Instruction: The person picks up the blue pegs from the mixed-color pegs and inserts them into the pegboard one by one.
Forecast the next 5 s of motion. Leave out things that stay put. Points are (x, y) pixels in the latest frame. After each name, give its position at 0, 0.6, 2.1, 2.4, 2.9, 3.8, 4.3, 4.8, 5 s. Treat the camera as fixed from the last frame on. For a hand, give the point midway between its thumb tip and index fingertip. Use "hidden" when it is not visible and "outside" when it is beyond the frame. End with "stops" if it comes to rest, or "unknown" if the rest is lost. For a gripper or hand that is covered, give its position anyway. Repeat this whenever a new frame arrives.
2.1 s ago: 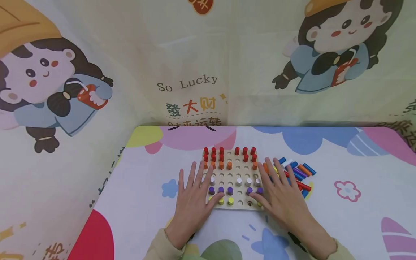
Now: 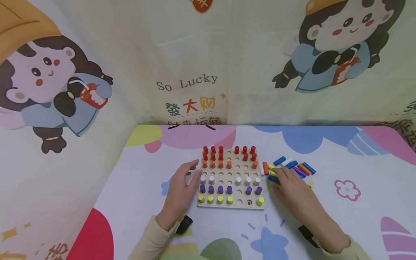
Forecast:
blue peg: (274, 180) (274, 180) (271, 180) (269, 177) (269, 174) (265, 170) (253, 169) (246, 168) (243, 167)
left hand: (200, 167) (200, 166) (201, 173) stops
right hand: (273, 181) (273, 185) (272, 185) (273, 184) (273, 178) (266, 173) (255, 171) (247, 171) (243, 171)

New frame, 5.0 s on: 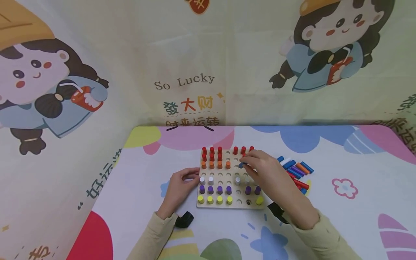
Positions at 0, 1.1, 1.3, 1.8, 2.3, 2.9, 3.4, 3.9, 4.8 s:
blue peg: (242, 165) (221, 171) (219, 171) (211, 172) (206, 173) stops
right hand: (242, 170) (221, 174) (216, 175) (210, 179) (205, 178) (203, 178) (202, 178) (202, 178) (199, 176)

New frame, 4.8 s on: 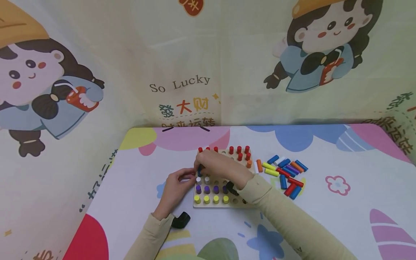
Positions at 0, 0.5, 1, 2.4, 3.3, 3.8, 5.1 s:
blue peg: (273, 159) (273, 159) (273, 159) hidden (272, 159) (272, 159) (263, 153)
right hand: (196, 175) (196, 175) (207, 171) (256, 162) (270, 164) (270, 165) (263, 158)

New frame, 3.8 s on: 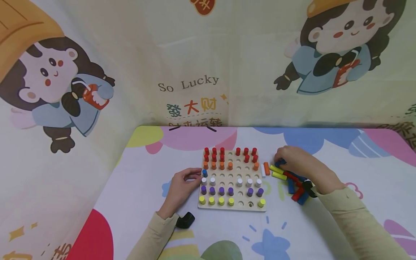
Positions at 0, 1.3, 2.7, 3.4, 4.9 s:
blue peg: (280, 162) (272, 155) (248, 156) (235, 162) (218, 170)
right hand: (278, 168) (272, 161) (248, 162) (234, 166) (216, 174)

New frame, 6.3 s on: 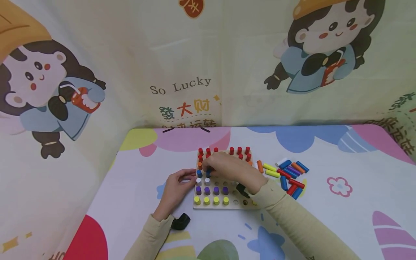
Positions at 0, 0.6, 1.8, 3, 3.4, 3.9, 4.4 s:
right hand: (205, 178) (204, 176) (226, 170) (251, 169) (261, 168) (271, 169) (277, 169)

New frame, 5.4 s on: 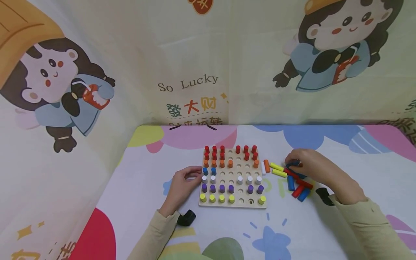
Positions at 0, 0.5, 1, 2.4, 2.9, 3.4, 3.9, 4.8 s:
white peg: (287, 159) (287, 159) (287, 159) (281, 158) (280, 159) (275, 160) (271, 159) (263, 158)
right hand: (289, 170) (288, 170) (289, 169) (286, 167) (284, 167) (277, 164) (273, 162) (264, 161)

